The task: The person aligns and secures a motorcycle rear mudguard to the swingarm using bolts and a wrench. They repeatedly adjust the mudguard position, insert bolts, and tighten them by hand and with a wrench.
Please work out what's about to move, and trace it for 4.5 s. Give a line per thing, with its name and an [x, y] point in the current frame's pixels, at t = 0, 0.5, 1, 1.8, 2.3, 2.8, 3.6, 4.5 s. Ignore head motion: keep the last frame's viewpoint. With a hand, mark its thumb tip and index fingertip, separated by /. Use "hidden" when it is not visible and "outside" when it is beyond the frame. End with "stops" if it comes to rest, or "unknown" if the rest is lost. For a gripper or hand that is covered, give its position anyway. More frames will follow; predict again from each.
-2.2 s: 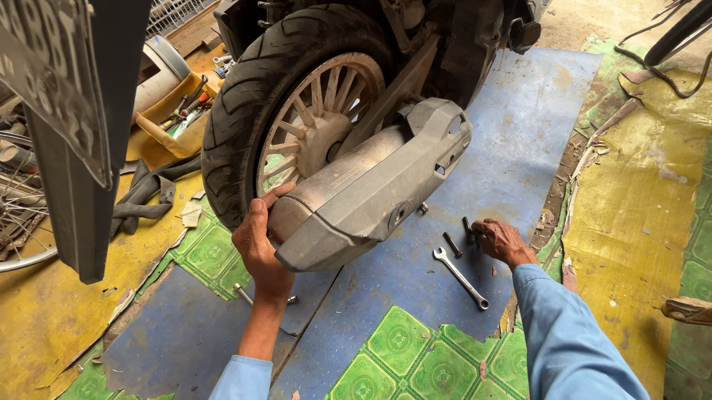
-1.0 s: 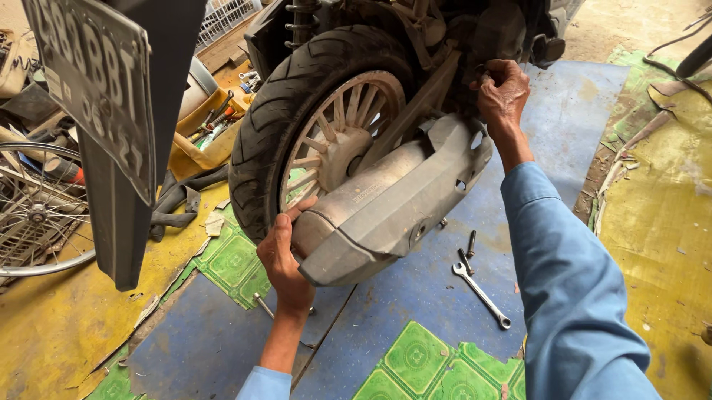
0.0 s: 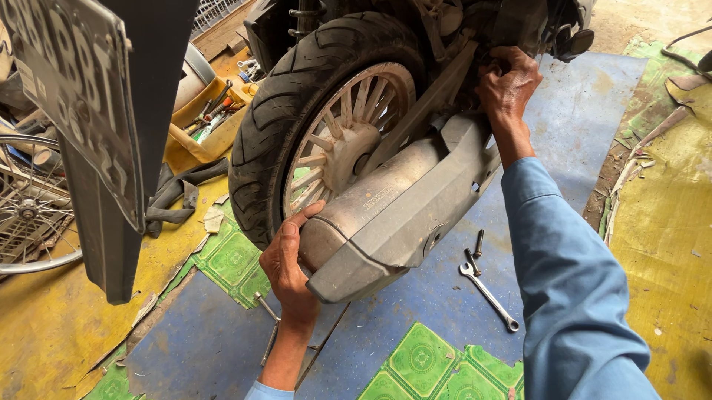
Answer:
right hand: [496, 70]/[492, 56] [497, 67]/[493, 54] [497, 54]/[496, 46] [485, 68]/[502, 57] [492, 63]/[497, 58] [490, 49]/[498, 63] [493, 58]/[492, 52] [511, 44]/[491, 68]

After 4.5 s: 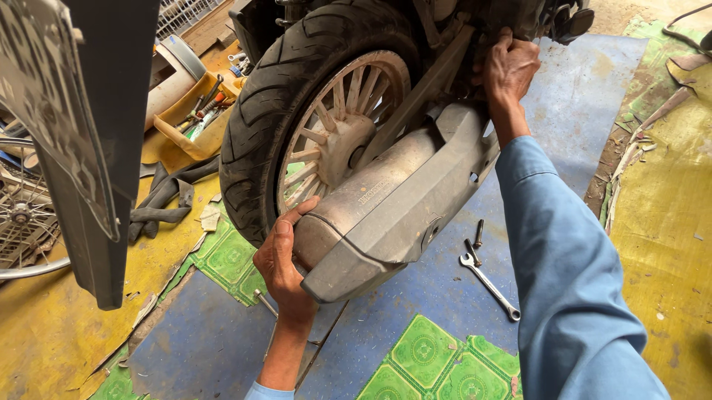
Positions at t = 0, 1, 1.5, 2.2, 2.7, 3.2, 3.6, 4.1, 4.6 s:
right hand: [507, 26]/[487, 52] [485, 29]/[477, 51] [486, 51]/[490, 37] [487, 34]/[492, 47] [481, 40]/[479, 46] [486, 24]/[471, 57] [483, 37]/[478, 46] [486, 29]/[475, 49] [486, 36]/[481, 40]

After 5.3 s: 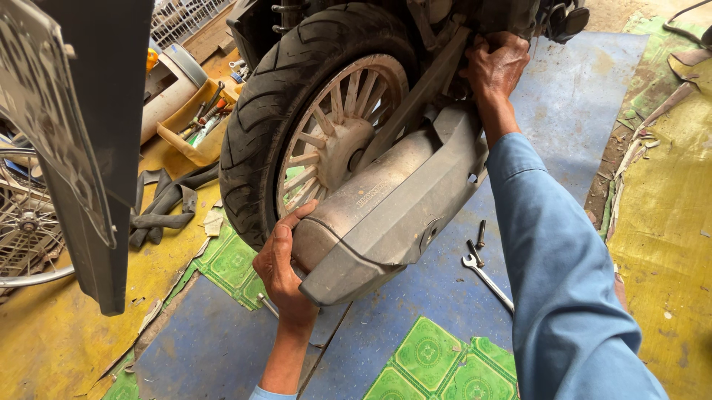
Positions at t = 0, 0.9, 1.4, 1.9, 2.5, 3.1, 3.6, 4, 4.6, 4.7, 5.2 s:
left hand: [276, 229]/[312, 208] [275, 228]/[313, 209] [276, 229]/[312, 209] [283, 230]/[311, 213] [277, 231]/[311, 210] [277, 229]/[313, 209] [278, 231]/[312, 210] [282, 232]/[311, 211] [313, 185]/[332, 177] [374, 187]/[351, 153] [321, 106]/[270, 26]
right hand: [484, 38]/[480, 40] [481, 37]/[480, 35] [486, 27]/[476, 45] [483, 34]/[478, 41] [482, 36]/[480, 38] [486, 37]/[480, 38] [481, 29]/[475, 46] [482, 37]/[479, 38] [480, 36]/[477, 39] [477, 32]/[481, 46] [471, 50]/[480, 38]

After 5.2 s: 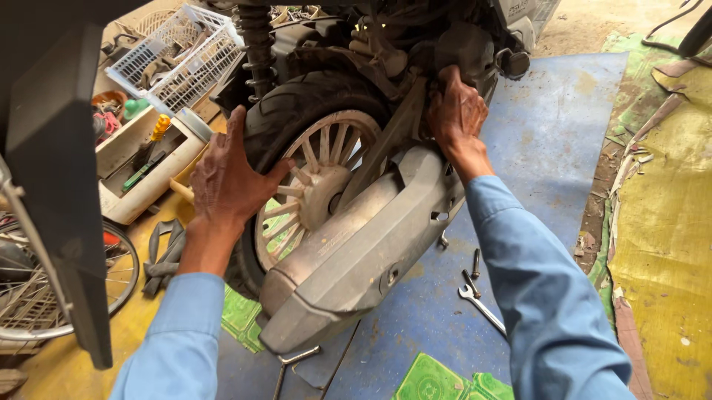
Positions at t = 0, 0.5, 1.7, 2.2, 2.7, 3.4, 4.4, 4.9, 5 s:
left hand: [291, 165]/[239, 104] [303, 145]/[251, 100] stops

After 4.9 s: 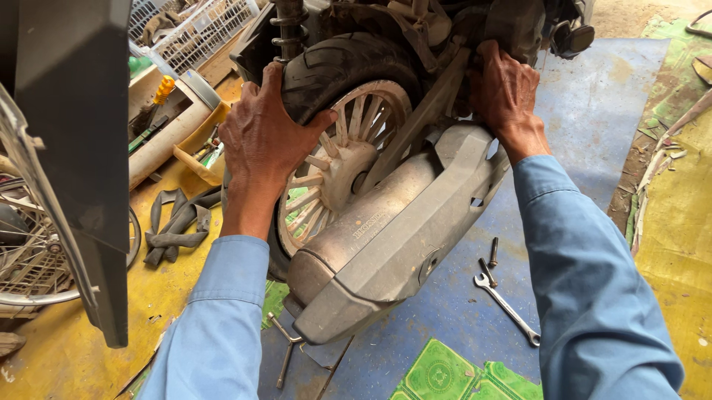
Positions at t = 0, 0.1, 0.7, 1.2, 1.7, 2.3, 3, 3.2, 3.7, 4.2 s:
left hand: [335, 120]/[276, 64] [335, 119]/[276, 62] [335, 119]/[277, 64] [335, 119]/[277, 63] [335, 118]/[278, 62] [335, 117]/[278, 61] [336, 118]/[277, 62] [335, 116]/[277, 60] [330, 128]/[268, 76] [303, 166]/[235, 127]
right hand: [471, 75]/[485, 53] [473, 73]/[484, 55] [473, 68]/[486, 58] [474, 65]/[485, 58] [475, 66]/[486, 57] [475, 63]/[485, 57] [477, 61]/[486, 58] [476, 68]/[488, 49] [481, 60]/[486, 52] [451, 66]/[458, 52]

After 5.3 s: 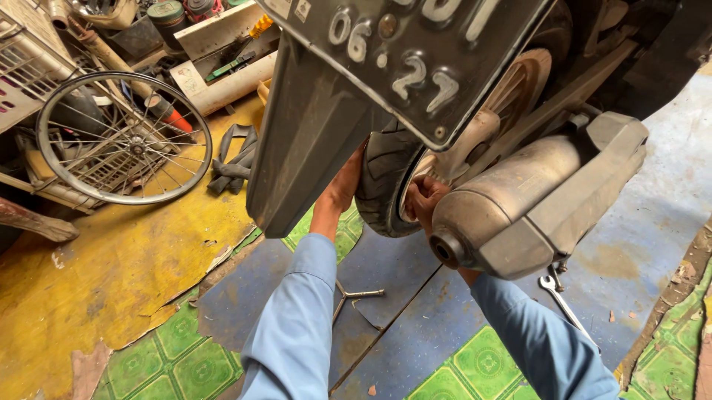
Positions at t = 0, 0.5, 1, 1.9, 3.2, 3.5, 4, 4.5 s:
scooter wheel with black tire: [458, 139] [463, 141] [459, 145] [457, 140] [458, 147] [458, 148] [445, 154] [444, 148]
left hand: [364, 136]/[364, 134] [363, 139]/[385, 147] [363, 136]/[384, 142] [371, 145]/[381, 137] [373, 146]/[384, 137] [370, 147]/[382, 136] [369, 154]/[371, 137] [360, 164]/[363, 150]
right hand: [411, 182]/[406, 186] [411, 184]/[408, 188] [415, 184]/[412, 183] [411, 180]/[409, 185] [412, 186]/[410, 187] [414, 180]/[410, 186] [409, 232]/[403, 245] [339, 308]/[340, 309]

